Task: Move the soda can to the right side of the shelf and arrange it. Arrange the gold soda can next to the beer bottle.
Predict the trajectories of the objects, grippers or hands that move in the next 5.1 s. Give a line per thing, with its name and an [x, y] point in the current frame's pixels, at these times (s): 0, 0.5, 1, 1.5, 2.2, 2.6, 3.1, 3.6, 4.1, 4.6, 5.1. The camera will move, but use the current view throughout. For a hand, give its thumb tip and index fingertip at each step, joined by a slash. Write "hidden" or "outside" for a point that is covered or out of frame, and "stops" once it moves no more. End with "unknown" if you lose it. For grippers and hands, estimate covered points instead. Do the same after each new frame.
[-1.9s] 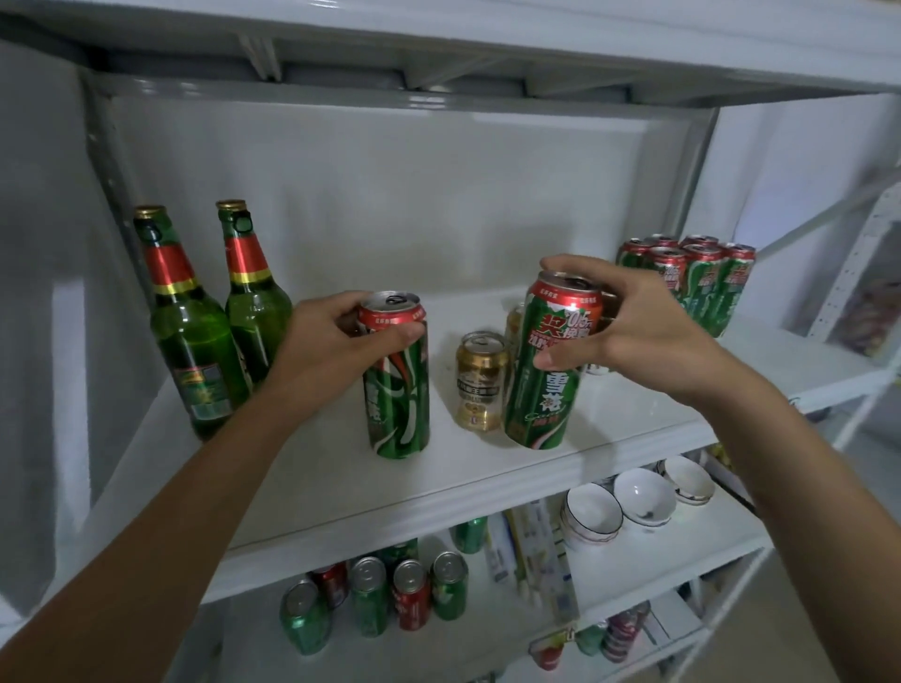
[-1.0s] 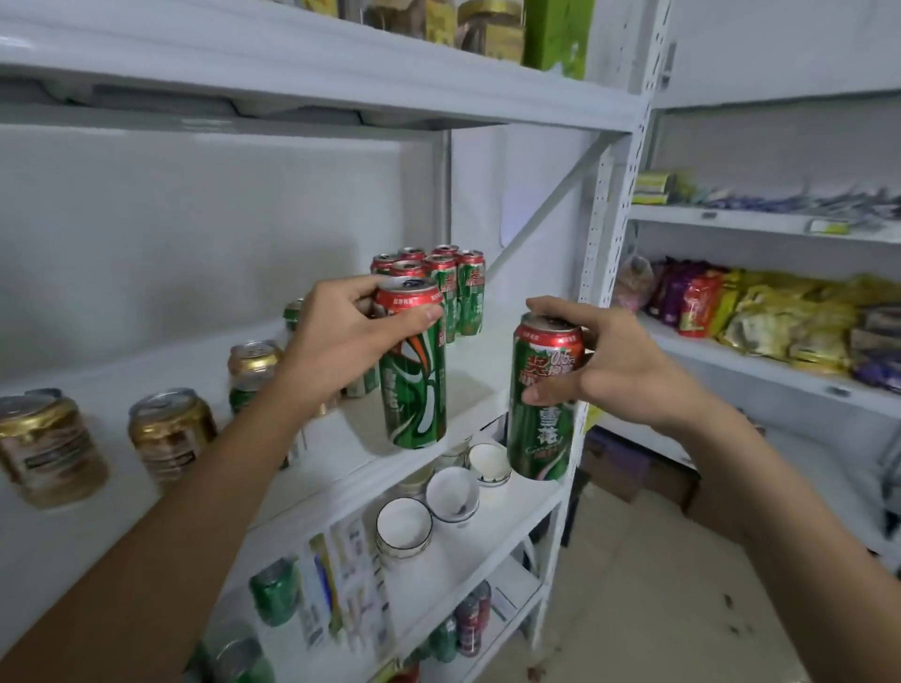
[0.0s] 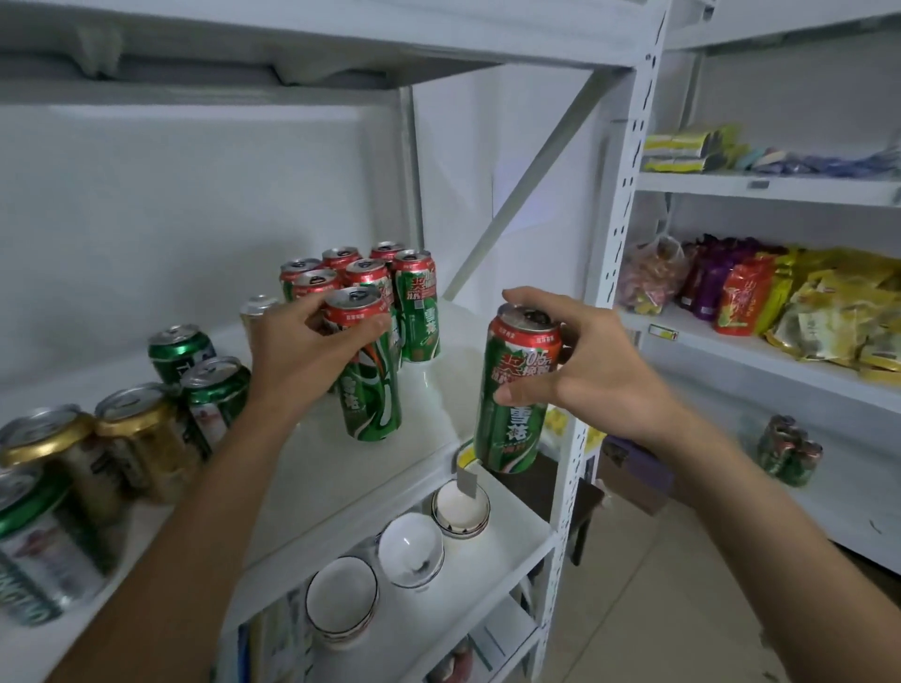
tall green can with red top: [365, 363] [369, 356] [344, 349] [353, 356] [348, 355] [350, 352] [342, 348] stops
tall green can with red top: [515, 390] [507, 325] [456, 311] [458, 311] [452, 308] [453, 310] [295, 372] stops
left hand: [387, 322]/[367, 295] [384, 307]/[364, 286] [364, 300]/[332, 282] [378, 301]/[334, 288] [375, 306]/[321, 290] [380, 306]/[307, 287] [325, 365]/[231, 340] [42, 552]/outside outside outside outside
right hand: [499, 400]/[506, 298] [483, 345]/[478, 263] [437, 327]/[427, 256] [441, 327]/[436, 264] [434, 328]/[438, 262] [435, 325]/[436, 261] [433, 308]/[438, 296] [255, 456]/[246, 406] [10, 550]/[6, 476] outside outside

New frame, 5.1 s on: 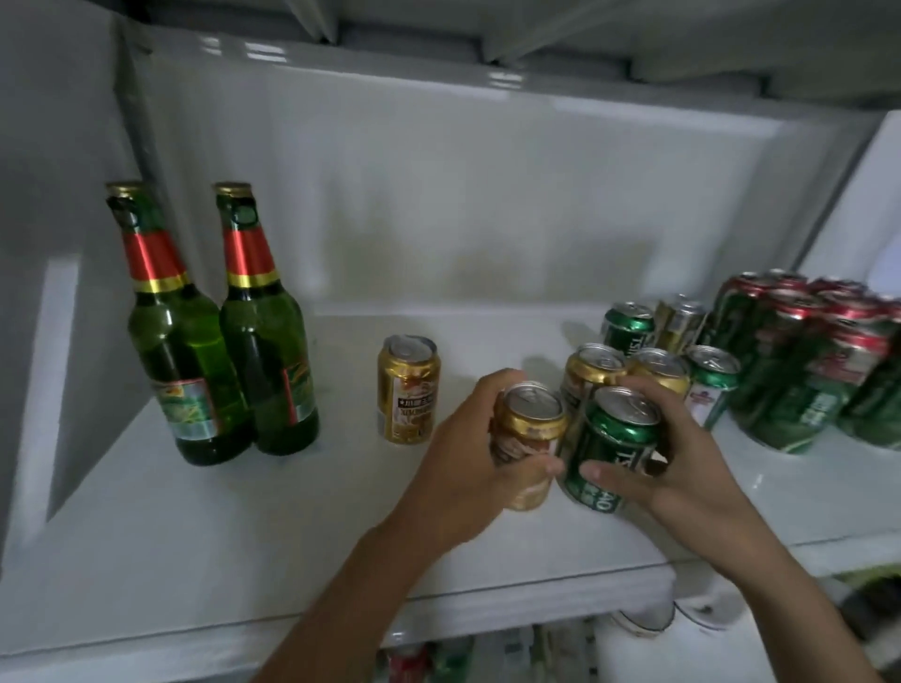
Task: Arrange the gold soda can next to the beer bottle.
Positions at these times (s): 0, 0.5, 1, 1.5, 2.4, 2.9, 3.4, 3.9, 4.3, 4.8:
short gold can: [527, 444] [516, 448] [320, 449] [306, 450] [368, 392] [369, 374] stops
short gold can: [408, 389] [408, 389] [408, 389] [410, 389] [428, 392] [428, 378] stops
short gold can: [591, 377] [591, 377] [591, 377] [591, 377] [591, 377] [591, 377] [594, 378] [568, 358] [413, 409] [344, 444]
short gold can: [659, 376] [659, 376] [659, 376] [659, 376] [659, 376] [659, 376] [651, 402] [659, 382] [617, 320] [469, 406]
left hand: [556, 465]/[529, 380] [537, 462]/[515, 378] [334, 463]/[309, 380] [326, 469]/[291, 377] [385, 400]/[350, 332] [505, 362]/[532, 328] [591, 404]/[628, 357] [587, 382]/[591, 305] [432, 427]/[422, 331] [367, 454]/[352, 368]
right hand: [587, 476]/[611, 385] [591, 485]/[613, 386] [597, 448]/[624, 353] [384, 421]/[428, 332] [402, 416]/[429, 352] [668, 361]/[668, 313] [642, 424]/[634, 352] [652, 417]/[644, 353] [608, 344]/[606, 242] [438, 426]/[447, 331]

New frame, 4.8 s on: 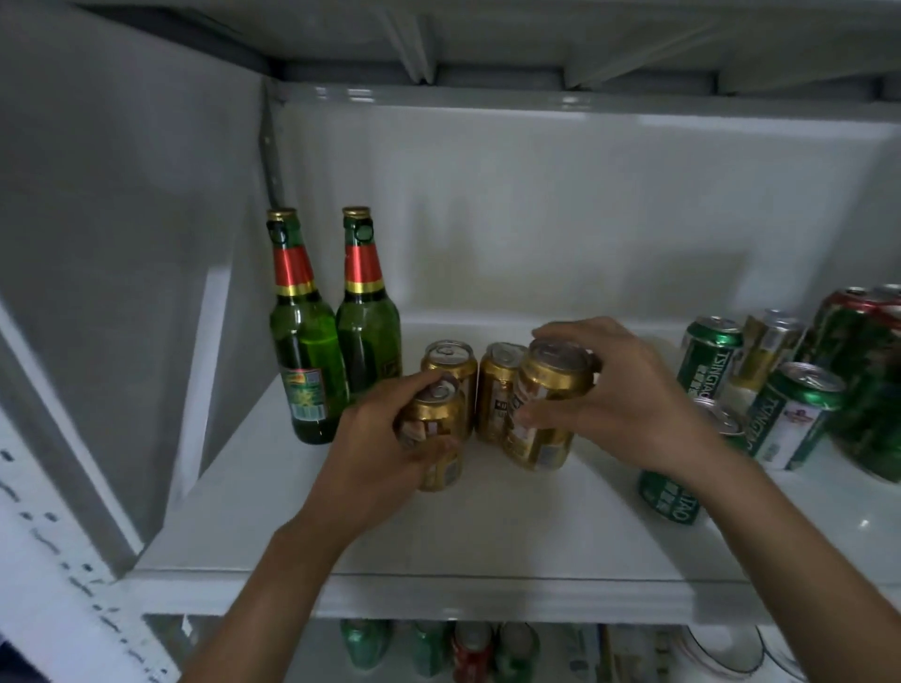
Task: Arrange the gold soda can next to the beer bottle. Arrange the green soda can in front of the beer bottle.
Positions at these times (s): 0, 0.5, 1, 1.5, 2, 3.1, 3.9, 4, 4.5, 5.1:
short gold can: [432, 431] [435, 429] [486, 430] stops
short gold can: [546, 404] [506, 434] [511, 435] stops
short green Tsingtao can: [707, 358] [707, 358] [707, 358] [707, 358] [707, 358] hidden [720, 343] stops
left hand: [451, 441]/[442, 364] [449, 442]/[438, 368] [562, 367]/[558, 311] outside/[892, 345] outside [777, 346]/[764, 314] [734, 365]/[710, 326] [732, 362]/[710, 325] [726, 364]/[705, 327] [734, 368]/[707, 325]
right hand: [519, 418]/[529, 334] [477, 450]/[517, 386] [694, 378]/[718, 334] outside outside outside [882, 412]/[843, 366] [877, 395]/[850, 362] outside/[892, 356] outside

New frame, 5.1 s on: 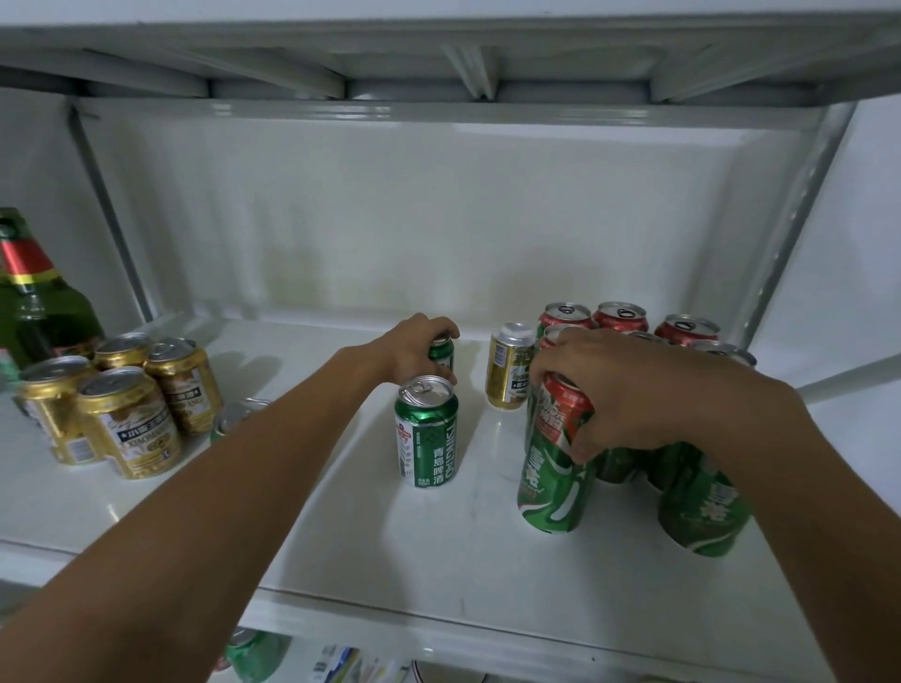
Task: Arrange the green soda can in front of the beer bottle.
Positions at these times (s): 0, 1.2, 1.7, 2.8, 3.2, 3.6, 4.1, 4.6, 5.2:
short green Tsingtao can: [427, 431] [432, 431] [416, 362] outside outside outside [24, 409] [54, 409] [20, 404]
short green Tsingtao can: [439, 356] [415, 368] [342, 319] outside outside outside outside outside outside
left hand: [453, 381]/[451, 335] [427, 368]/[426, 322] [372, 306]/[344, 260] outside outside outside outside outside outside
right hand: [566, 453]/[528, 380] [394, 441]/[414, 373] [371, 367]/[414, 305] outside outside outside outside outside/[9, 365] outside

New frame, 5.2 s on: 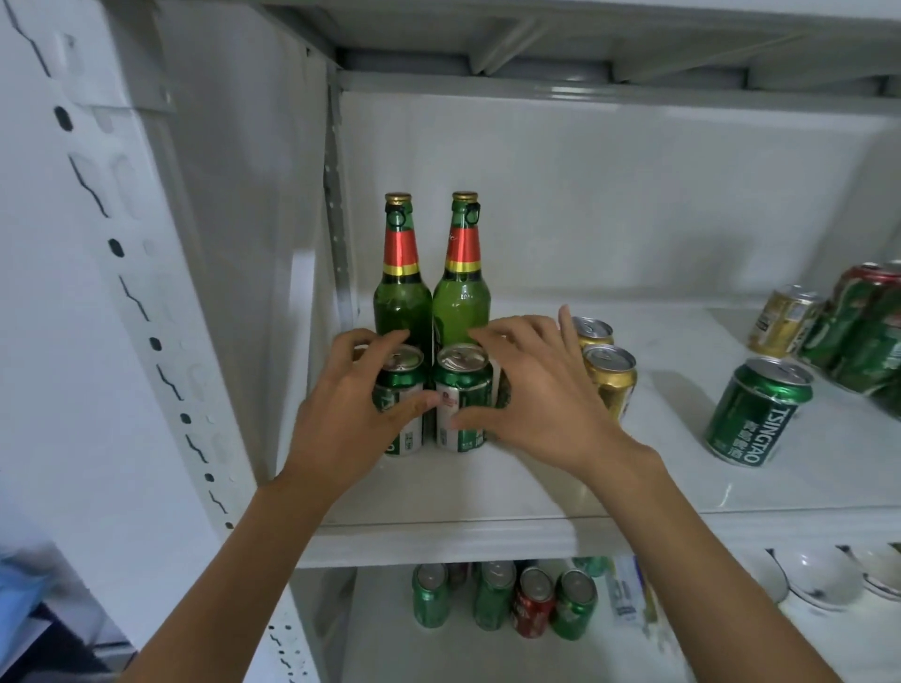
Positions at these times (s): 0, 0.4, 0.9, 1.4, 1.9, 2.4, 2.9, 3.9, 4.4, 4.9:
short gold can: [784, 323] [784, 323] [784, 323] [784, 323] [774, 332] [755, 334] [730, 346] [759, 376] [640, 405] [531, 437]
short green Tsingtao can: [756, 411] [756, 411] [756, 411] [756, 411] [756, 411] [758, 413] [755, 410] [721, 391] [561, 485] [371, 489]
left hand: [436, 399]/[403, 332] [624, 402]/[612, 342] [843, 426]/[817, 370] [880, 391]/[835, 333] [885, 404]/[820, 336] [856, 414]/[798, 343] [873, 414]/[764, 319] [825, 366]/[753, 334] [691, 452]/[596, 401] [441, 458]/[370, 420]
right hand: [444, 418]/[471, 330] [773, 367]/[788, 349] outside outside [813, 328]/[791, 296] [787, 338]/[771, 325] [782, 350]/[739, 314] [879, 369]/[802, 326] [711, 438]/[700, 359] [550, 478]/[548, 387]

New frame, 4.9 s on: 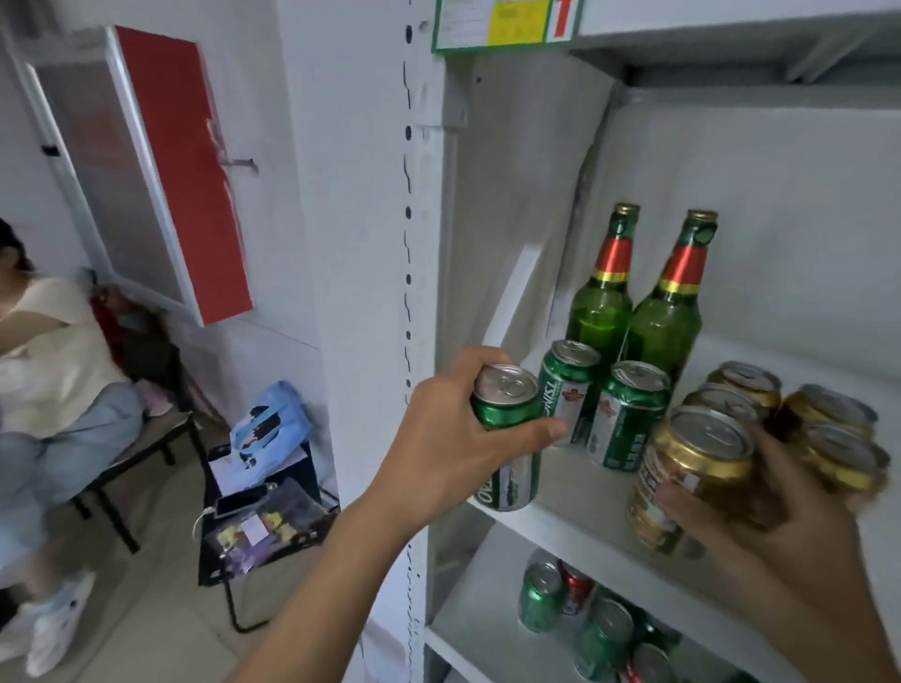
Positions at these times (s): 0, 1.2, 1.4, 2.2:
short green Tsingtao can: [505, 438] [536, 409] [539, 409] [540, 417]
left hand: [564, 431]/[520, 377] [574, 421]/[548, 363] [580, 410]/[551, 353] [581, 407]/[575, 340]
right hand: [670, 506]/[712, 424] [644, 469]/[714, 426] [646, 470]/[723, 428] [653, 457]/[757, 412]

